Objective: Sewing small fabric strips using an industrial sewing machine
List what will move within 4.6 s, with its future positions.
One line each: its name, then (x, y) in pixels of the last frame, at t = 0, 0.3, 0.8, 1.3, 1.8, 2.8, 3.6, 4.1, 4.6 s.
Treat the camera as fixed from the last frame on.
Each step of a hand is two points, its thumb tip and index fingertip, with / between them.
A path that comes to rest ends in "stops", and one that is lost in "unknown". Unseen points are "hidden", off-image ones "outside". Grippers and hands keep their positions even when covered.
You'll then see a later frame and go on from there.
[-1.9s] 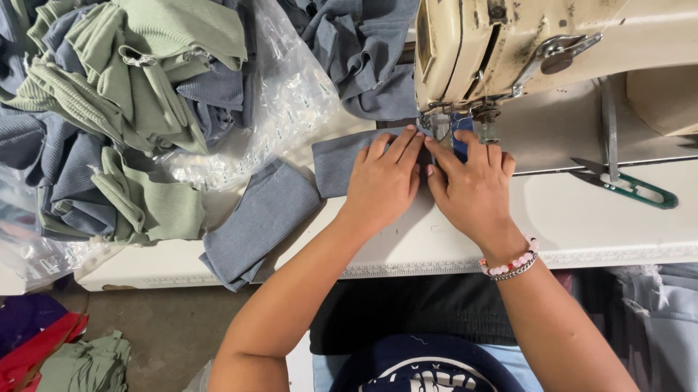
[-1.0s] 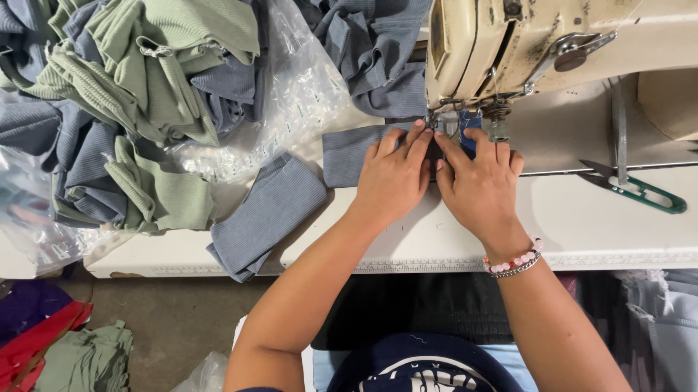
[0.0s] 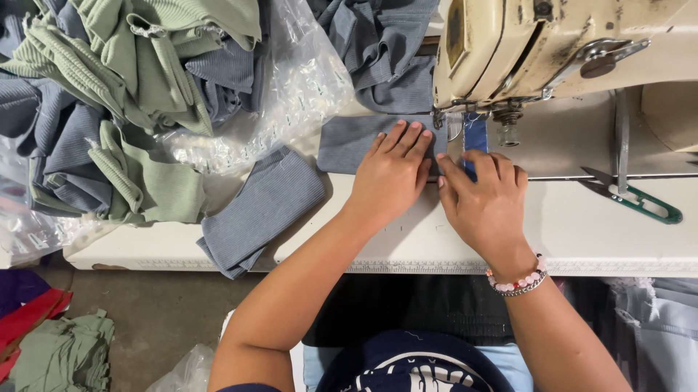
blue-grey ribbed fabric strip: (373, 142) (373, 139) (372, 132) (369, 123) (370, 112) (408, 168) (428, 186) (425, 172) (416, 159)
left hand: (428, 160)/(428, 133) (428, 156)/(429, 129) (429, 147)/(429, 119) (430, 132)/(428, 104) (430, 116)/(426, 88) (446, 220)/(421, 206) (422, 168)/(428, 135) (421, 151)/(426, 117) (425, 202)/(422, 160)
right hand: (444, 176)/(441, 161) (444, 173)/(442, 157) (443, 168)/(443, 149) (441, 166)/(443, 145) (440, 168)/(447, 147) (438, 210)/(438, 188) (432, 241)/(429, 221) (424, 227)/(428, 203) (433, 238)/(436, 212)

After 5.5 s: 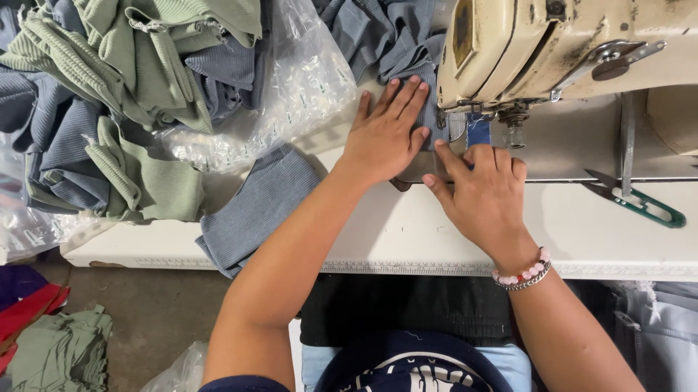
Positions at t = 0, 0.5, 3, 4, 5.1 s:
blue-grey ribbed fabric strip: (417, 107) (416, 85) (407, 128) (408, 126) (405, 99)
left hand: (425, 130)/(423, 87) (429, 116)/(424, 71) (428, 168)/(400, 130) (427, 156)/(431, 124) (428, 126)/(428, 92)
right hand: (428, 175)/(441, 147) (426, 175)/(441, 141) (603, 196)/(648, 181) (438, 180)/(447, 157) (433, 168)/(446, 142)

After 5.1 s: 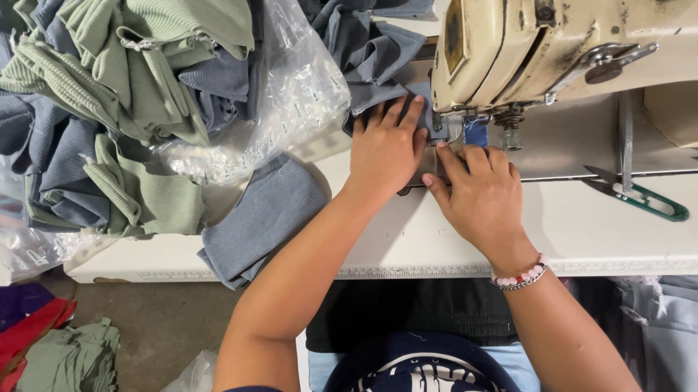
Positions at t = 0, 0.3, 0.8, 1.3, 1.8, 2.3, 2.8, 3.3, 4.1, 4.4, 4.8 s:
blue-grey ribbed fabric strip: (398, 107) (392, 91) (389, 88) (389, 110) stops
blue-grey ribbed fabric strip: (263, 219) (263, 219) (263, 219) (263, 211) (387, 230) (396, 209) (394, 211) (388, 215) stops
metal tweezers: (625, 142) (625, 142) (625, 142) (625, 142) (625, 142) (629, 125) (493, 212) (478, 214) (464, 210) (464, 217) (452, 227)
left hand: (423, 133)/(421, 99) (422, 118)/(416, 86) (416, 118)/(401, 81) (282, 218)/(279, 219) (389, 236)/(384, 216) (401, 201)/(393, 185) (419, 208)/(400, 211) (418, 210)/(396, 216) (410, 215)/(392, 218) (400, 220)/(393, 226) (402, 223)/(393, 227)
right hand: (429, 175)/(442, 149) (426, 179)/(441, 149) (417, 183)/(432, 151) (424, 182)/(437, 155) (535, 176)/(546, 162) (641, 154)/(661, 152) (520, 222)/(511, 206) (502, 225)/(499, 218) (490, 220)/(489, 217) (490, 228)/(487, 224) (478, 234)/(476, 229)

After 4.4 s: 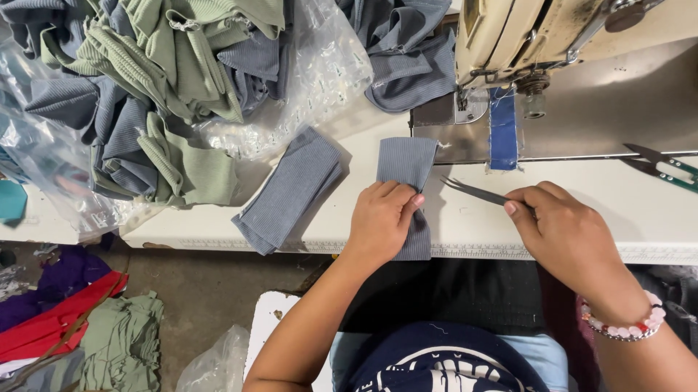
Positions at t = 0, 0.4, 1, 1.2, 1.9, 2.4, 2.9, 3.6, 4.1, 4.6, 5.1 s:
blue-grey ribbed fabric strip: (406, 197) (407, 197) (410, 199) (410, 198) (411, 198) (416, 198) (418, 180) (415, 179) (405, 177) (405, 155) (394, 146)
metal tweezers: (485, 194) (471, 203) (463, 187) (461, 181) (452, 161) (453, 250) (433, 257) (445, 255) (679, 101) (685, 109) (685, 109)
left hand: (419, 196)/(412, 203) (421, 199)/(412, 204) (446, 237)/(424, 178) (444, 237)/(425, 180) (424, 208)/(421, 176) (424, 188)/(427, 155) (442, 174)/(434, 124) (439, 171)/(425, 120) (418, 229)/(422, 200) (429, 172)/(406, 137) (444, 153)/(450, 123)
right hand: (512, 207)/(511, 204) (499, 213)/(498, 209) (451, 157)/(453, 160) (452, 148)/(460, 150) (456, 167)/(458, 165) (453, 249)/(447, 236) (440, 253)/(459, 269) (459, 252)/(473, 259) (656, 143)/(668, 130) (454, 204)/(457, 174) (458, 162)/(460, 133)

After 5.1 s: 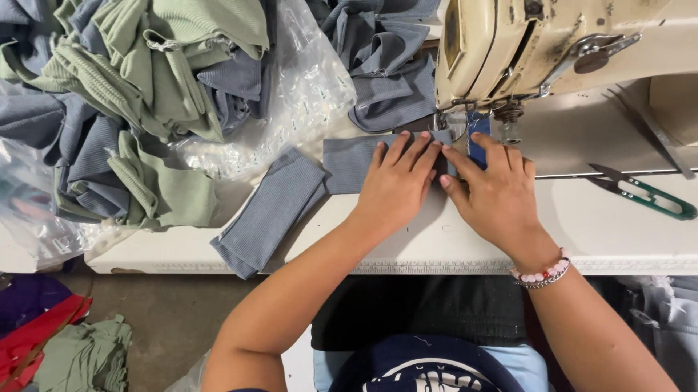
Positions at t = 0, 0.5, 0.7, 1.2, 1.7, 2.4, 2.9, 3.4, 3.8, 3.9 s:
blue-grey ribbed fabric strip: (382, 162) (375, 147) (375, 146) (380, 147) (377, 143) (373, 125) (374, 115) (386, 118) (404, 167) (410, 163)
left hand: (433, 169)/(438, 141) (430, 157)/(437, 128) (430, 155)/(437, 126) (432, 164)/(431, 135) (429, 162)/(430, 133) (431, 137)/(430, 110) (431, 123)/(429, 94) (405, 129)/(396, 101) (444, 210)/(422, 206) (428, 173)/(427, 158)
right hand: (446, 178)/(447, 150) (443, 169)/(450, 137) (444, 167)/(448, 136) (444, 177)/(445, 150) (442, 180)/(444, 155) (438, 172)/(444, 147) (436, 170)/(444, 142) (436, 175)/(445, 144) (437, 219)/(439, 200) (419, 235)/(430, 227)

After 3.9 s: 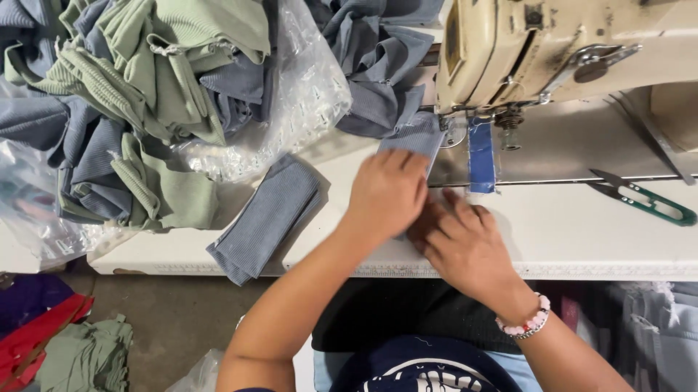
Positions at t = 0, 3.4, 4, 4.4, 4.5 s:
blue-grey ribbed fabric strip: (408, 169) (429, 182) (433, 181) (429, 186) (426, 193)
left hand: (425, 179)/(424, 164) (464, 181)/(451, 133) (464, 181)/(454, 133) (447, 192)/(436, 154) (441, 206)/(433, 167)

